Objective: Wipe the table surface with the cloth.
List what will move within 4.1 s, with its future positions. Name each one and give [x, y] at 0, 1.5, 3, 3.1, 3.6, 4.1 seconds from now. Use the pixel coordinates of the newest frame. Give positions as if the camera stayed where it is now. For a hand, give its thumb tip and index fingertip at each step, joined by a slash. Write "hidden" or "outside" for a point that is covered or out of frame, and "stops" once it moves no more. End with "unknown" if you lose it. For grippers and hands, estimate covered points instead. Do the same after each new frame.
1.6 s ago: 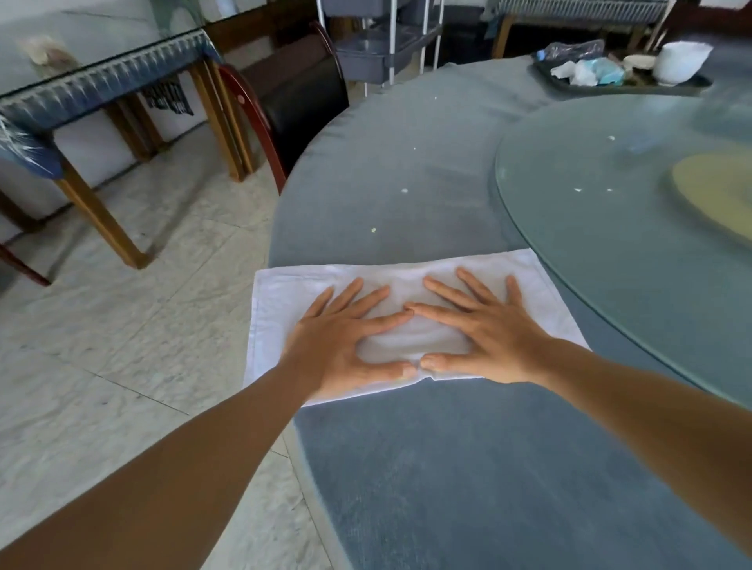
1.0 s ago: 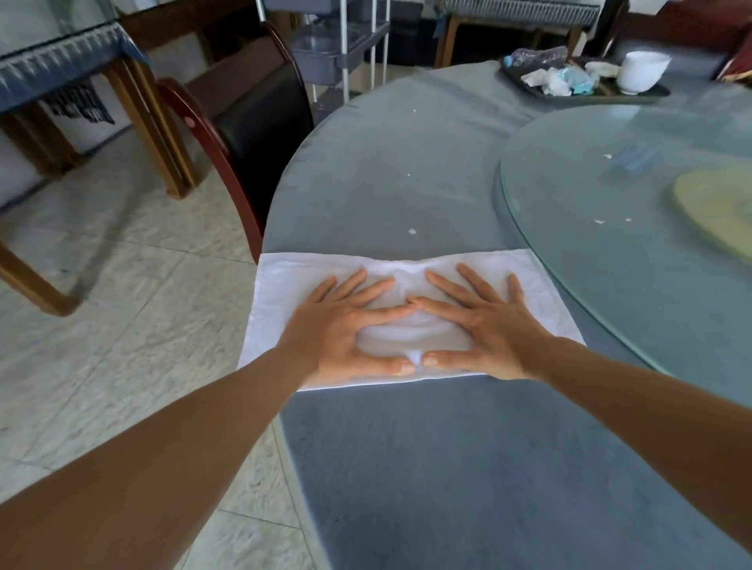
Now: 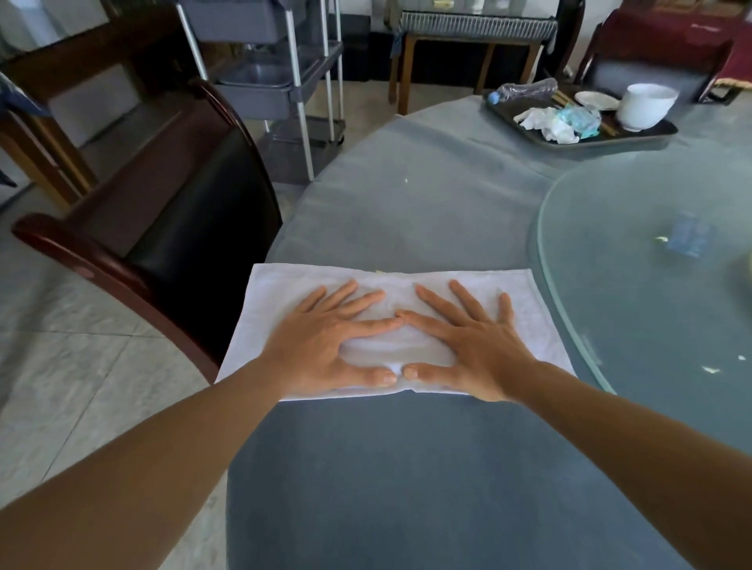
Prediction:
white cloth: [394, 334] [412, 164] [436, 140] [438, 140] [445, 141] [449, 138]
left hand: [395, 373]/[405, 317] [395, 173]/[419, 158] [422, 133]/[447, 135] [424, 131]/[448, 135] [422, 145]/[447, 140] [424, 132]/[447, 142]
right hand: [408, 371]/[402, 306] [402, 170]/[425, 157] [431, 156]/[457, 145] [432, 157]/[458, 145] [430, 155]/[457, 144] [435, 144]/[463, 144]

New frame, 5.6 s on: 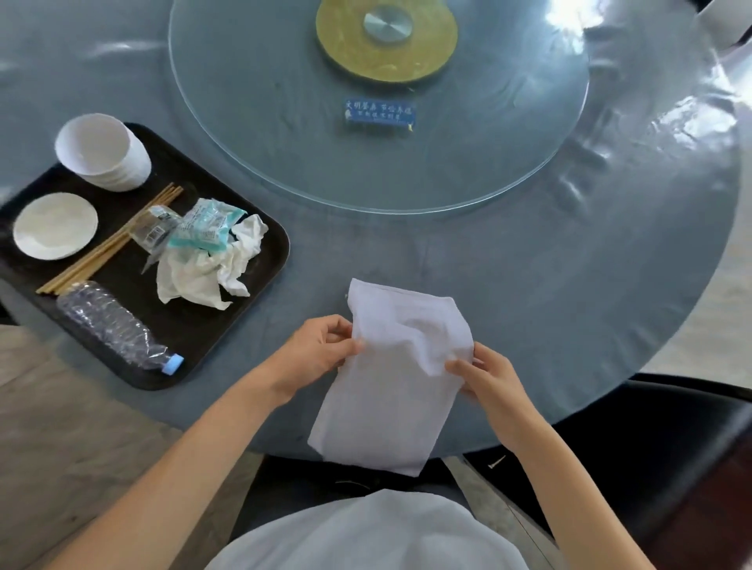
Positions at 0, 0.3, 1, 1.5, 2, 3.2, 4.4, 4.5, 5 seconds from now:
white cloth: [394, 376] [425, 352] [411, 345] [429, 315] [429, 349] [479, 343] [416, 289] [408, 287] [418, 214]
left hand: [370, 345]/[362, 346] [370, 329]/[364, 290] [340, 323]/[359, 285] [350, 260]/[352, 251] [329, 257]/[353, 244] [403, 336]/[433, 289] [385, 286]/[388, 278] [377, 286]/[379, 278] [390, 196]/[412, 191]
right hand: [450, 368]/[439, 359] [468, 355]/[470, 326] [426, 374]/[455, 312] [506, 315]/[520, 314] [532, 317]/[535, 314] [538, 269]/[513, 291] [440, 317]/[440, 281] [444, 301]/[437, 292] [425, 233]/[405, 188]

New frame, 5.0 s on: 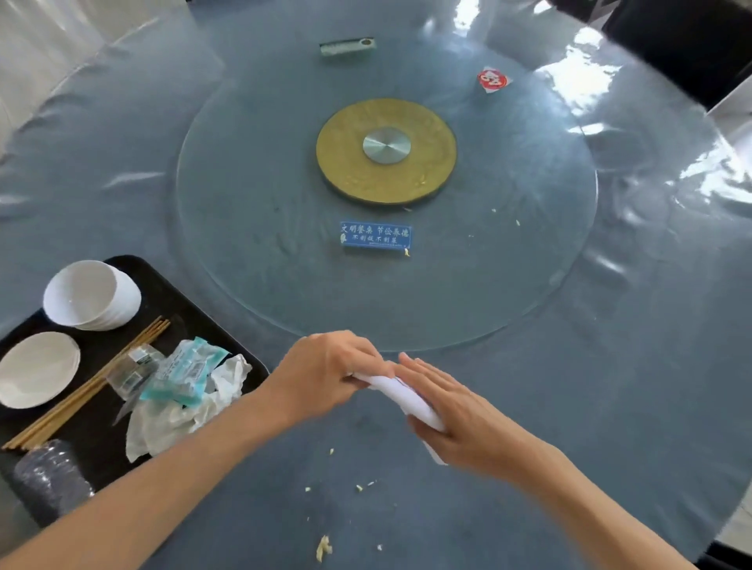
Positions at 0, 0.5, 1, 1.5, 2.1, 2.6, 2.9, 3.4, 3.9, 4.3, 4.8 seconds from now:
white cloth: [402, 400] [414, 156] [416, 177] [383, 262] [399, 174] [364, 272] [342, 266] [396, 193] [365, 249] [388, 222] [399, 206]
left hand: [369, 379]/[394, 375] [351, 222]/[348, 191] [342, 262]/[339, 237] [319, 254]/[325, 232] [320, 256]/[321, 233] [287, 238]/[297, 218] [307, 248]/[309, 228] [302, 236]/[299, 217] [310, 235]/[309, 221] [320, 243]/[320, 222] [340, 245]/[334, 224]
right hand: [412, 417]/[389, 363] [435, 179]/[420, 145] [409, 158]/[406, 152] [370, 262]/[361, 245] [389, 159]/[380, 147] [371, 279]/[335, 258] [338, 263]/[310, 258] [378, 192]/[375, 185] [360, 240]/[352, 236] [382, 216]/[369, 205] [395, 189]/[386, 173]

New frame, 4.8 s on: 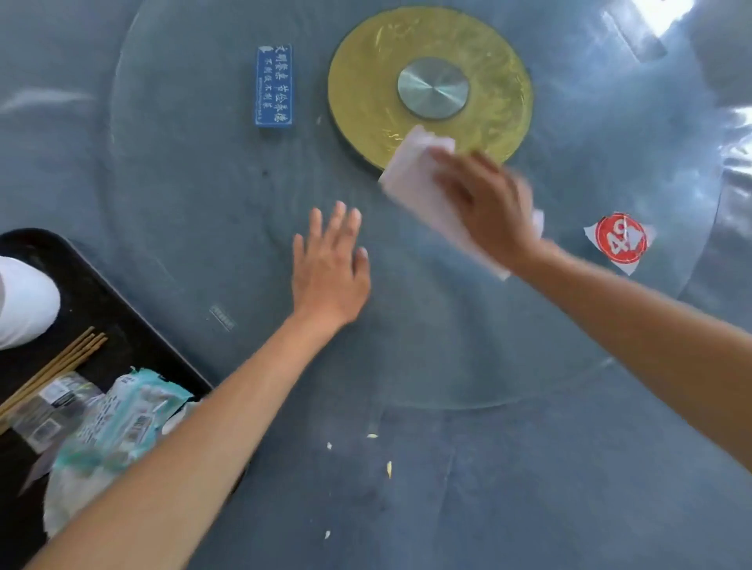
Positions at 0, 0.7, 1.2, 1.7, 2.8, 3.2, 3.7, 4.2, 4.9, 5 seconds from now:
white cloth: [452, 202] [383, 323] [384, 292] [436, 174] [359, 358] [454, 134] [389, 286] [406, 261] [481, 514] [466, 505]
round glass turntable with yellow hub: [432, 88] [433, 89] [434, 89] [433, 89] [435, 89] [432, 90] [434, 87] [435, 110] [431, 102] [430, 104]
left hand: [356, 248]/[349, 213] [296, 223]/[301, 193] [313, 242]/[321, 205] [327, 246]/[320, 207] [303, 218]/[326, 187] [333, 235]/[318, 196] [290, 198]/[287, 159] [335, 245]/[341, 208] [309, 383]/[314, 334] [304, 389]/[316, 343]
right hand: [452, 176]/[439, 147] [377, 323]/[346, 299] [388, 303]/[351, 275] [434, 163]/[414, 131] [379, 350]/[343, 354] [450, 127]/[441, 114] [415, 285]/[383, 278] [425, 260]/[410, 257] [494, 507]/[487, 470] [475, 498]/[465, 458]

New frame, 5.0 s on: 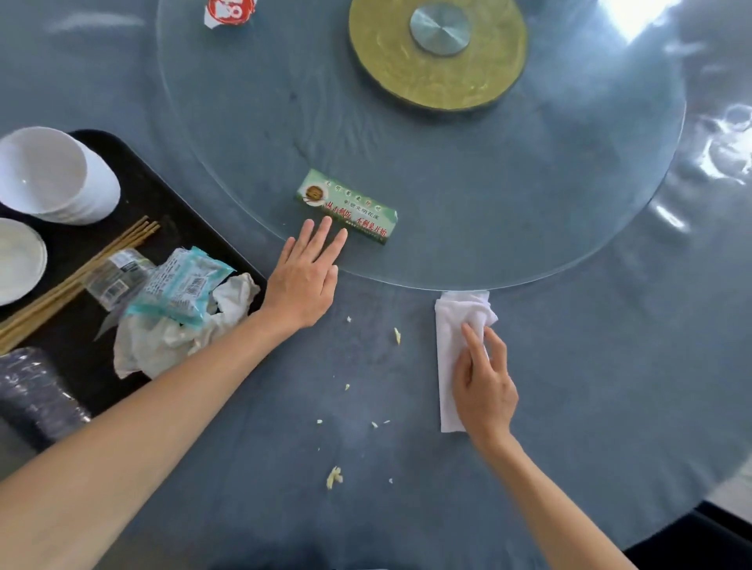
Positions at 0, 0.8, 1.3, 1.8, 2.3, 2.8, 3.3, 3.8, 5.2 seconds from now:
white cloth: [462, 358] [371, 421] [362, 338] [358, 465] [339, 400] [337, 504] [341, 441] [341, 516] [341, 516]
round glass turntable with yellow hub: [439, 29] [447, 72] stops
left hand: [330, 265]/[339, 231] [328, 422]/[344, 380] [336, 324]/[347, 308] [319, 460]/[339, 446] [299, 394]/[311, 373] [291, 501]/[317, 482] [285, 445]/[298, 409] outside outside
right hand: [469, 362]/[462, 327] [390, 424]/[341, 412] [392, 335]/[362, 312] [400, 461]/[372, 443] [378, 386]/[358, 366] [385, 484]/[369, 471] [376, 424]/[369, 397] outside [365, 566]/[346, 544]

